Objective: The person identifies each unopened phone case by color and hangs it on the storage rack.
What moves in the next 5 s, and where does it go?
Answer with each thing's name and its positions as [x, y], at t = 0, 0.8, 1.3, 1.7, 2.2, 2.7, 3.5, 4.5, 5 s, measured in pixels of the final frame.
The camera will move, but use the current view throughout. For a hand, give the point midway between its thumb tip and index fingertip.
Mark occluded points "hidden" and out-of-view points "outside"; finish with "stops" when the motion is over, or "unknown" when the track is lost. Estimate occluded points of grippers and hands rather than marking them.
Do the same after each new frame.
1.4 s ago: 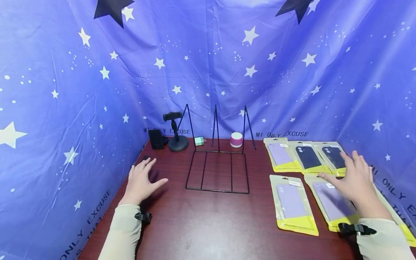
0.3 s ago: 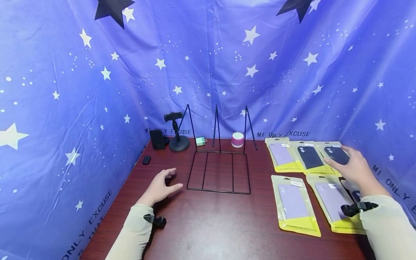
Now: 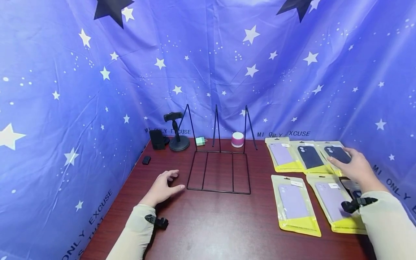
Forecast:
black phone case in yellow pouch: [339, 157] [339, 156] [338, 156] [337, 155] [337, 155] [339, 153] [347, 138] [335, 122] [323, 121]
left hand: [183, 179] [188, 184] stops
right hand: [345, 152] [348, 157] [348, 159] [347, 162] [348, 162] [348, 157] [362, 140] [345, 126] [334, 126]

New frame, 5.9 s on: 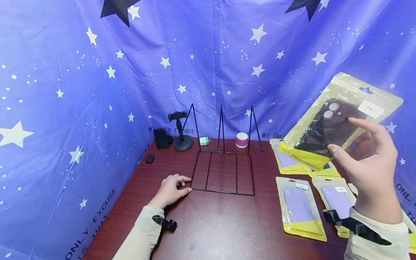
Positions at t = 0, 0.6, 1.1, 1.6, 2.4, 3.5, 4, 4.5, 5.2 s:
black phone case in yellow pouch: [332, 124] [311, 136] [291, 144] [277, 149] [246, 170] [224, 180] [223, 179] [219, 175] [218, 166]
right hand: [347, 134] [327, 145] [307, 149] [291, 152] [260, 170] [236, 176] [233, 177] [227, 173] [226, 164]

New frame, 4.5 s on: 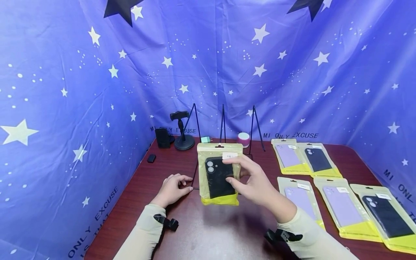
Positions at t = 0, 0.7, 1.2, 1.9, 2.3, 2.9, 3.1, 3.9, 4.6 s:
black phone case in yellow pouch: [220, 175] [220, 165] [218, 160] [219, 148] [222, 141] [224, 131] [224, 130] stops
right hand: [228, 173] [228, 163] [228, 157] [228, 146] [230, 137] [232, 126] [232, 125] [232, 125] [248, 136]

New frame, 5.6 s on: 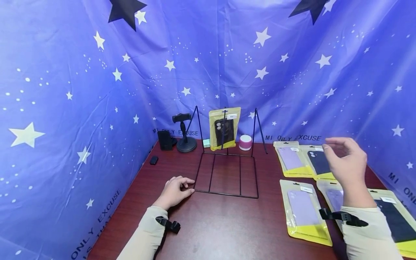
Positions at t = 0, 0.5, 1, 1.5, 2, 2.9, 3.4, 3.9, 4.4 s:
black phone case in yellow pouch: [320, 162] [320, 162] [320, 162] [320, 162] [320, 162] [320, 162] [318, 162] [324, 160] [329, 155]
right hand: [331, 142] [340, 148] [335, 159] [336, 164] [336, 163] [333, 167] [333, 167] [338, 162] [341, 156]

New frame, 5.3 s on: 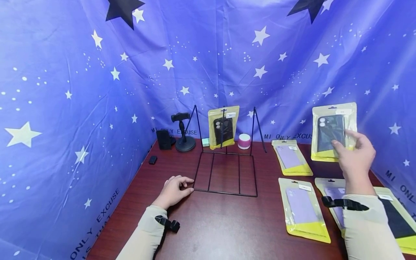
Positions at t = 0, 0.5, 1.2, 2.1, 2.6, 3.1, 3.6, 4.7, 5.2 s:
black phone case in yellow pouch: [333, 133] [327, 124] [322, 122] [337, 122] [327, 130] [315, 135] [307, 137] [263, 150] [240, 160]
right hand: [344, 136] [339, 128] [331, 129] [343, 133] [336, 138] [321, 143] [316, 146] [277, 157] [250, 165]

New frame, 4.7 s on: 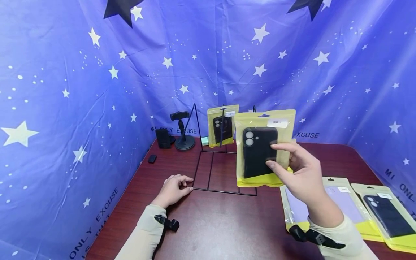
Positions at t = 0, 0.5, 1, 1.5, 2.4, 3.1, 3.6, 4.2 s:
black phone case in yellow pouch: [263, 149] [239, 160] [226, 171] [224, 172] [223, 173] [222, 159] [221, 147] [223, 137]
right hand: [276, 156] [250, 164] [237, 174] [234, 174] [231, 176] [232, 161] [231, 148] [230, 138]

